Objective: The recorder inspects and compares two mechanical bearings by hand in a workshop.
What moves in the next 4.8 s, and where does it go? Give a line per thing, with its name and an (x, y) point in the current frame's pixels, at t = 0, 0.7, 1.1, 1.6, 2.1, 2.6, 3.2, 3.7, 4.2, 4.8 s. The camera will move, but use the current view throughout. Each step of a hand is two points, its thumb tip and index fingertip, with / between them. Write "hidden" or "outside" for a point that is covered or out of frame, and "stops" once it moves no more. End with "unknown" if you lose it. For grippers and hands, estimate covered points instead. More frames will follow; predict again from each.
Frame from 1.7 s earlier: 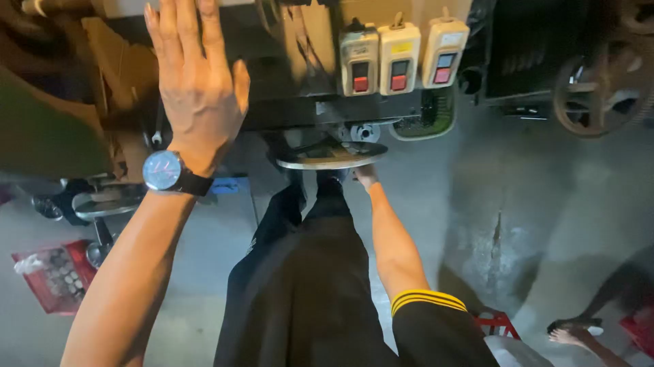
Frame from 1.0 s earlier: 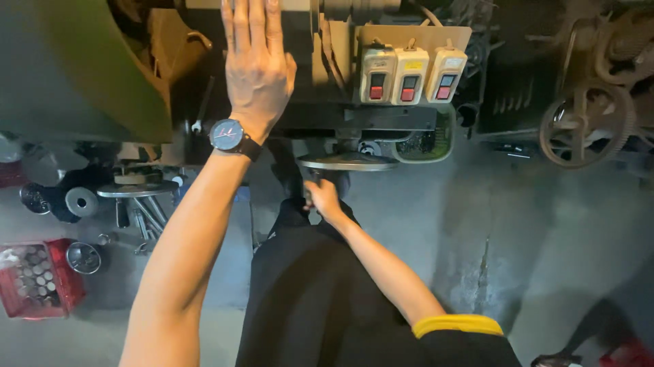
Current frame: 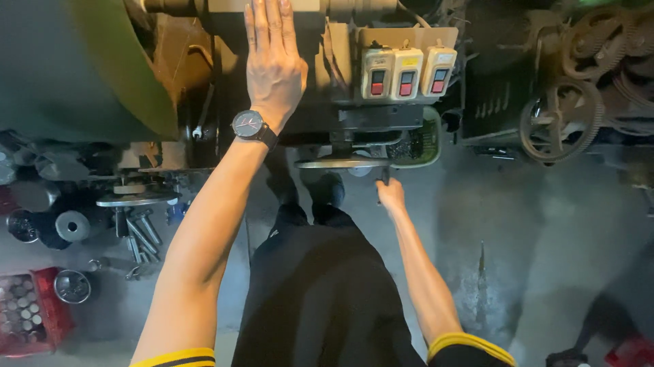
left hand: (293, 54)/(280, 2) (289, 57)/(276, 3) (297, 53)/outside (291, 55)/outside (293, 59)/(278, 6) (288, 62)/(279, 8) (291, 62)/(273, 11) (298, 64)/(279, 9) (285, 65)/(273, 12) (289, 68)/(279, 12)
right hand: (376, 181)/(381, 188) (329, 185)/(331, 190) (380, 179)/(386, 186) (304, 183)/(306, 187) (358, 187)/(360, 191) (378, 185)/(380, 192) (302, 189)/(304, 193) (382, 184)/(385, 190) (309, 191)/(312, 196) (366, 189)/(369, 195)

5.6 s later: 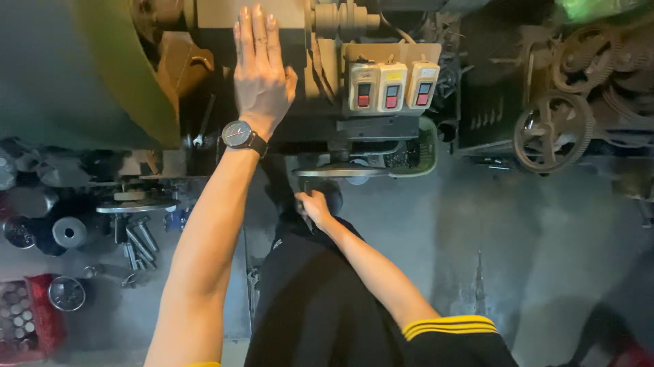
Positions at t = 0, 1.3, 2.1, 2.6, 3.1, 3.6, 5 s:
right hand: (300, 192)/(302, 197) (302, 194)/(305, 199) (376, 191)/(375, 198) (308, 196)/(311, 201) (327, 200)/(330, 203) (377, 193)/(381, 196) (373, 196)/(376, 201)

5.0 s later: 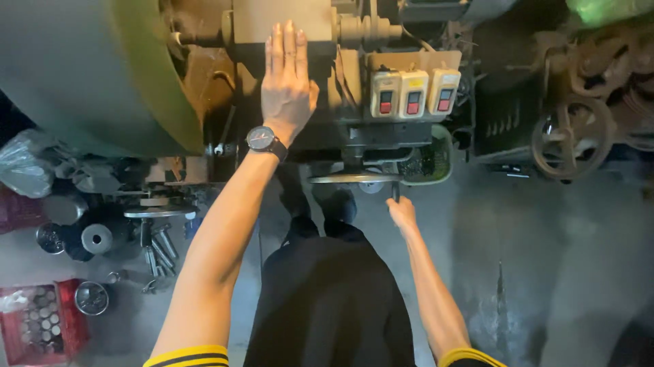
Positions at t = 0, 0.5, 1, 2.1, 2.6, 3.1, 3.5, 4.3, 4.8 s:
left hand: (305, 79)/(297, 29) (299, 80)/(294, 32) (299, 80)/(297, 34) (296, 80)/(294, 35) (306, 79)/(301, 29) (302, 82)/(296, 34) (307, 86)/(299, 38) (343, 97)/(333, 45) (358, 89)/(340, 41)
right hand: (388, 200)/(390, 206) (309, 201)/(312, 207) (390, 200)/(391, 206) (357, 205)/(359, 208) (393, 199)/(396, 204) (309, 205)/(311, 211) (368, 208)/(369, 213) (334, 216)/(335, 211) (429, 203)/(426, 199)

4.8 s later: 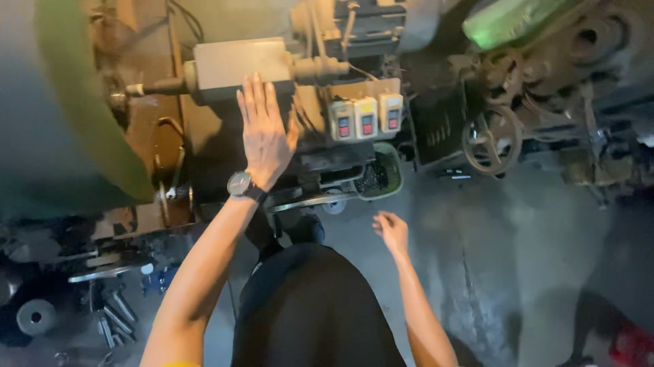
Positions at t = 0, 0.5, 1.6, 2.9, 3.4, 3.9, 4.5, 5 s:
metal handwheel with crank handle: (312, 201) (312, 201) (312, 201) (312, 201) (312, 201) (316, 214) (319, 219) (316, 204)
left hand: (292, 122)/(267, 83) (342, 163)/(343, 135) (210, 210)/(200, 191) (348, 171)/(346, 134) (346, 176)/(338, 143) (254, 224)/(249, 210) (290, 225)/(290, 209) (304, 226)/(301, 211)
right hand: (381, 216)/(379, 212) (353, 160)/(367, 131) (107, 54)/(122, 44) (369, 166)/(378, 131) (373, 162)/(375, 139) (277, 242)/(287, 234) (357, 219)/(358, 227) (284, 237)/(285, 244)

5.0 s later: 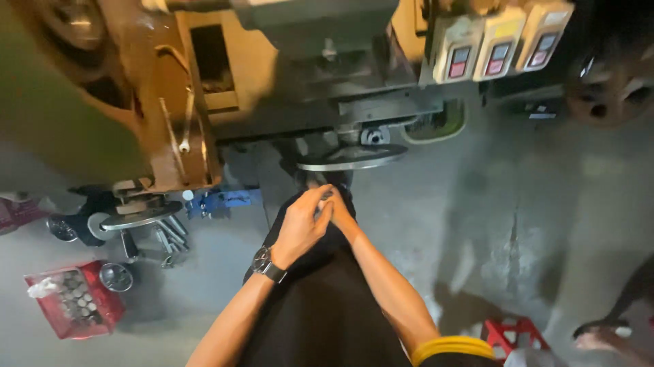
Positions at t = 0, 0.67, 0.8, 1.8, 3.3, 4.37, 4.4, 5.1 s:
metal handwheel with crank handle: (352, 157) (341, 165) stops
large green curved machine guard: (56, 122) (56, 122) outside outside hidden hidden hidden hidden
shiny cylindrical metal sleeve: outside outside outside hidden (85, 122) (62, 37) (61, 37) (44, 28)
left hand: (331, 204)/(329, 186) (74, 198)/outside (36, 188)/outside unknown
right hand: (312, 192)/(314, 197) (247, 215)/(242, 208) (180, 247)/(175, 239) (93, 117)/(91, 104) (99, 139)/(90, 111) (63, 48)/(64, 22) (62, 48)/(62, 21) (57, 45)/(57, 14)

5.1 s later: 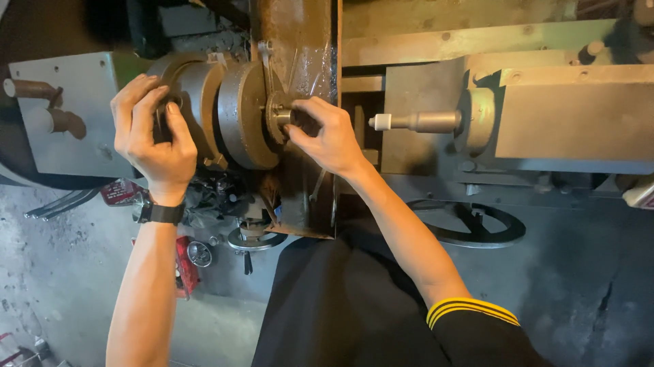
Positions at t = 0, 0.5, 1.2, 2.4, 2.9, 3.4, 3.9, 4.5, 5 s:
shiny cylindrical metal sleeve: (283, 115) (284, 115) (279, 119) hidden hidden hidden (254, 123) (63, 162) (66, 159)
long rusty spanner: hidden hidden hidden (268, 241) (273, 193) (277, 200) (326, 198) hidden hidden
round metal lathe chuck: (215, 112) (217, 114) (208, 123) (162, 143) stops
left hand: (171, 105)/(167, 94) (174, 105)/(173, 94) (161, 88)/(133, 69) (278, 97)/(276, 89) (303, 108)/(313, 88) (315, 114)/(307, 104) (243, 133)/(244, 110) (70, 170)/outside (136, 251)/(136, 245)
right hand: (288, 128)/(294, 103) (287, 126)/(288, 101) (325, 224)/(339, 199) (287, 270)/(265, 260) (271, 206)/(266, 191) (290, 224)/(270, 213) (327, 209)/(335, 188) (250, 238)/(252, 218) (251, 266)/(250, 261)

